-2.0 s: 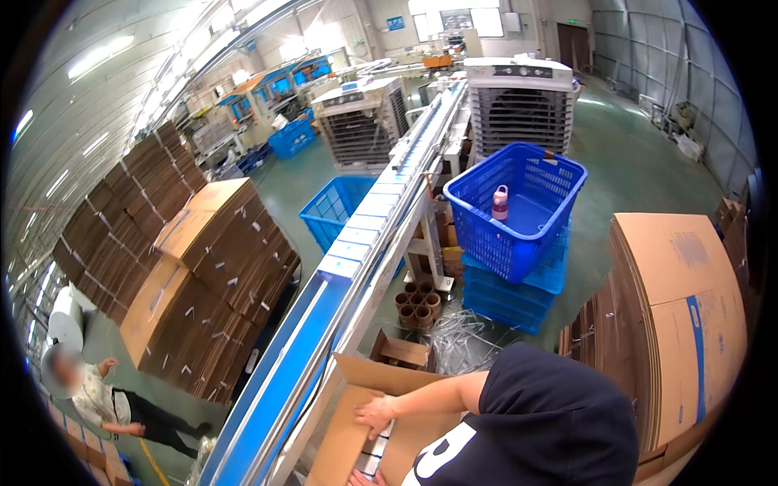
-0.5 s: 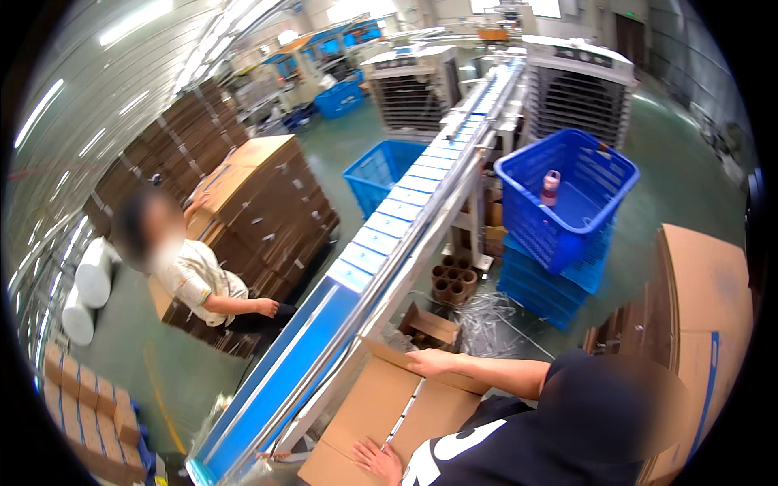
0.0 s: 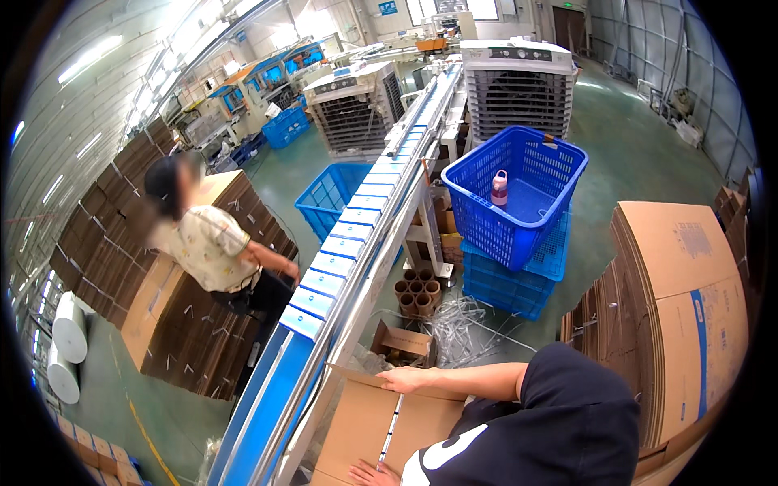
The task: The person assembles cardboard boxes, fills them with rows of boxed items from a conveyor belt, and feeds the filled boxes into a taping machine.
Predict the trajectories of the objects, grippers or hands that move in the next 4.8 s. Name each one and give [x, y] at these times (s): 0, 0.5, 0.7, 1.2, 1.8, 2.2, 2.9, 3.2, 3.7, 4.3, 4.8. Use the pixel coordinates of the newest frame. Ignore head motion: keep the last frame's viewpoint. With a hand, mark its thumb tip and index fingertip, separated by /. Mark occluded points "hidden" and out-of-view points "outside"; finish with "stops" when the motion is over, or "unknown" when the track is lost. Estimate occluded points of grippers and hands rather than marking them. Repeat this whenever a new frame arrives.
filled brown cardboard box: [389, 431] [385, 439] [384, 442] [383, 447] [383, 456] [387, 447] [385, 445] [385, 456] [390, 446] [401, 427] [408, 405]
right hand: [384, 387]/[376, 378] [386, 388]/[380, 376] [386, 389]/[380, 376] [383, 392]/[376, 382] [387, 427]/[371, 409] [410, 430]/[392, 420] [530, 80]/[524, 91] [423, 276]/[415, 268] [396, 410]/[361, 404] [384, 403]/[347, 389] [401, 381]/[389, 360]

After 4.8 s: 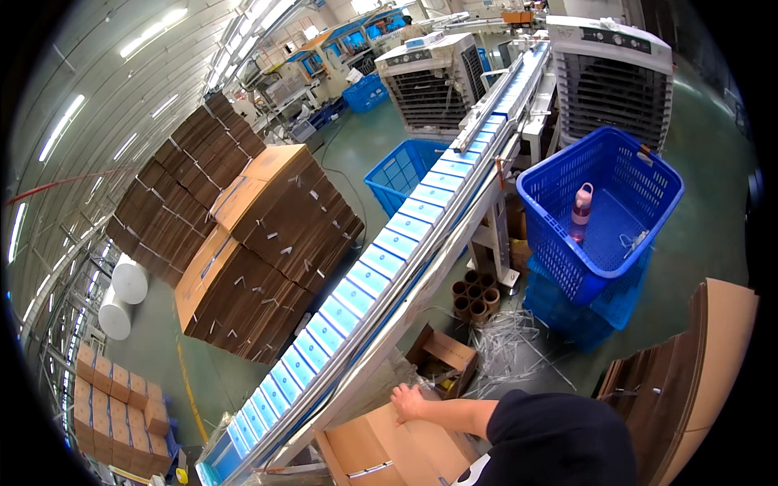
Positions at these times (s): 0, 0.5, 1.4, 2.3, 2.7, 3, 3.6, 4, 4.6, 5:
filled brown cardboard box: [395, 450] [419, 436] [421, 434] [418, 428] [406, 444] [421, 464] outside outside outside outside
left hand: outside [368, 459]/[364, 445] [390, 472]/[376, 471] [387, 458]/[372, 456] [379, 474]/[368, 472] outside outside outside outside outside
right hand: [398, 426]/[397, 399] [454, 419]/[476, 401] [457, 411]/[474, 394] [445, 413]/[450, 392] [402, 448]/[397, 428] [428, 414]/[445, 419] outside outside outside outside

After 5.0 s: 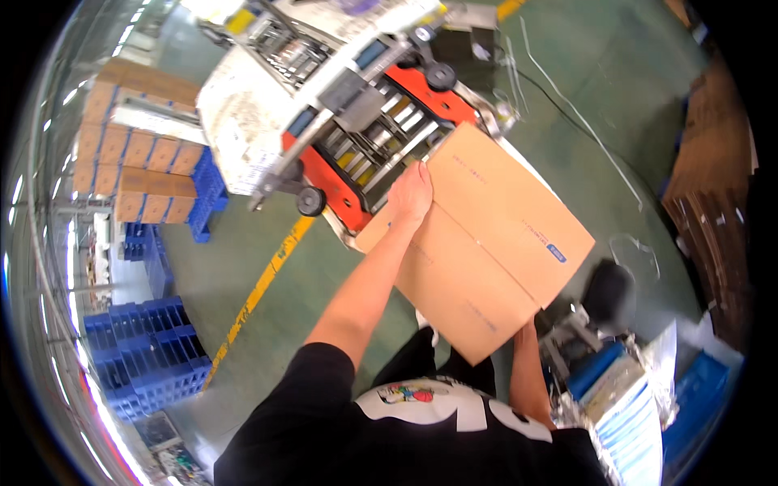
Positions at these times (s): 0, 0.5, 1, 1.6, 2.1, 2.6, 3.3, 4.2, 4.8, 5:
filled brown cardboard box: [477, 241] [474, 244] [429, 207] [398, 156] hidden hidden hidden hidden hidden hidden
left hand: [423, 164]/[418, 171] [418, 235]/[382, 213] [385, 224]/[367, 226] [431, 203]/[425, 171] [579, 468]/[611, 459] unknown
right hand: [540, 282]/[525, 270] [493, 216]/[530, 174] [446, 169]/[483, 132] [447, 209]/[456, 194] [463, 457]/[467, 454] outside outside outside unknown

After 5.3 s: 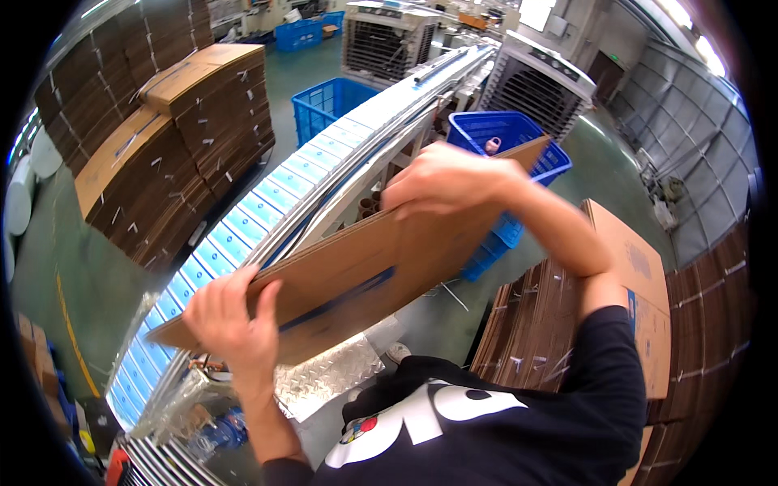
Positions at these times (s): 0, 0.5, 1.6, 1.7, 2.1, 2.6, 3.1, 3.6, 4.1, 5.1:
brown cardboard box with blue stripe: [359, 273] [341, 257] [384, 254] [386, 253] [409, 230] [380, 286] [321, 378] [342, 347] [333, 359] [340, 272]
left hand: [273, 285]/[250, 272] [228, 350]/[222, 357] [343, 291]/[328, 261] [349, 295]/[335, 268] [321, 220]/[315, 201] [323, 319]/[299, 305] [248, 440]/[239, 431] [272, 409]/[288, 391] [264, 386]/[269, 377] [247, 360]/[223, 349]
right hand: [406, 216]/[399, 205] [294, 256]/[287, 240] [396, 315]/[386, 314] [437, 317]/[426, 322] [397, 280]/[393, 277] [381, 271]/[371, 249] [346, 316]/[342, 302] [425, 289]/[414, 276] [416, 416]/[413, 414] [383, 209]/[375, 197]

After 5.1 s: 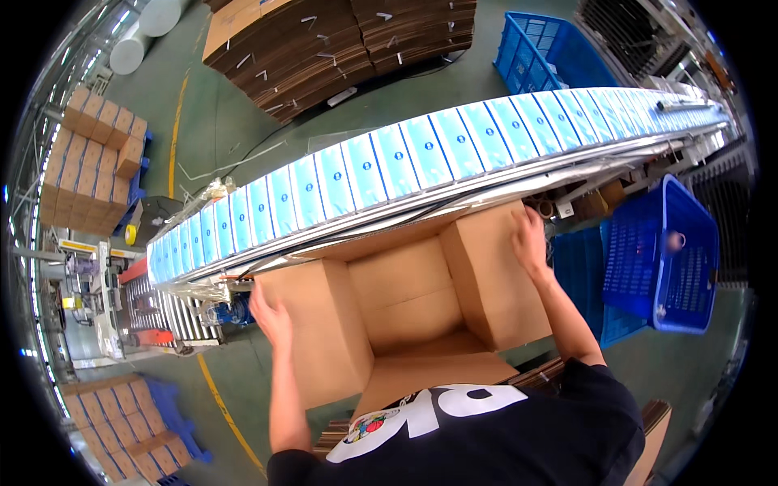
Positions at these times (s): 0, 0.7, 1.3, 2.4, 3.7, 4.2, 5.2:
brown cardboard box with blue stripe: [401, 304] [410, 337] stops
row of blue and white tissue packs: [395, 160] [374, 166] [376, 166] [435, 345] [429, 353] stops
row of blue and white tissue packs: hidden hidden hidden hidden [402, 154] [406, 159] [368, 275]
left hand: [277, 299]/[257, 281] [340, 157]/[323, 143] [320, 222]/[256, 204] [415, 350]/[399, 342] [339, 157]/[328, 145] [361, 178]/[326, 165] [321, 299]/[261, 265]
right hand: [517, 230]/[518, 211] [400, 139]/[411, 112] [422, 203]/[527, 119] [424, 309]/[430, 293] [448, 124]/[450, 113] [461, 150]/[470, 134] [472, 258]/[491, 185]

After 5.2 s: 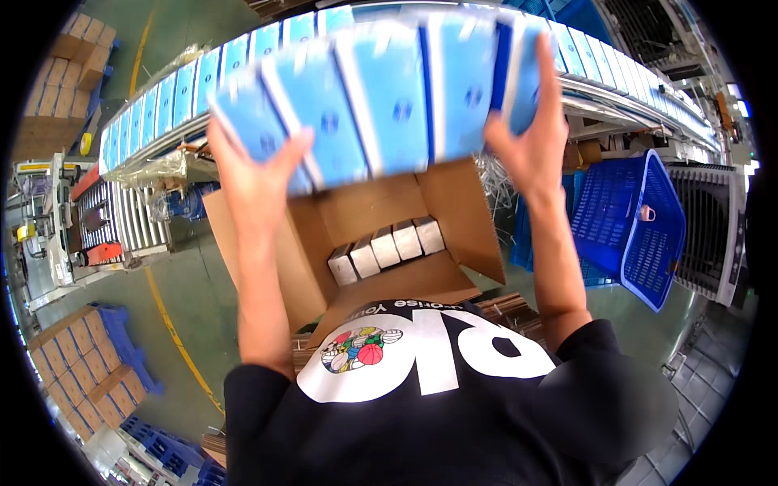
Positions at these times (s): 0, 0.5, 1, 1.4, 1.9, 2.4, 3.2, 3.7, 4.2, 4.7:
row of blue and white tissue packs: [383, 103] [391, 241] [393, 226] stops
row of blue and white tissue packs: hidden [500, 34] [500, 34] [458, 33] [413, 103] [373, 193] [387, 193] [387, 193] [387, 193] hidden
row of blue and white tissue packs: hidden [263, 60] [263, 60] [263, 60] [263, 60] [263, 60] [263, 60] [333, 49] [325, 13] [388, 175]
left hand: [312, 133]/[242, 95] [370, 235]/[359, 232] [382, 33]/[392, 28] [418, 35]/[402, 34] [347, 187]/[280, 147] [354, 210]/[313, 193] [207, 84]/[207, 83] [272, 63]/[255, 62] [244, 78]/[185, 60] [345, 223]/[285, 202]
right hand: [498, 115]/[541, 41] [410, 225]/[411, 216] [570, 50]/[577, 47] [500, 38]/[527, 44] [492, 145]/[551, 102] [412, 185]/[435, 152] [402, 25]/[383, 32] [385, 38]/[425, 32] [410, 44]/outside [449, 196]/[492, 152]

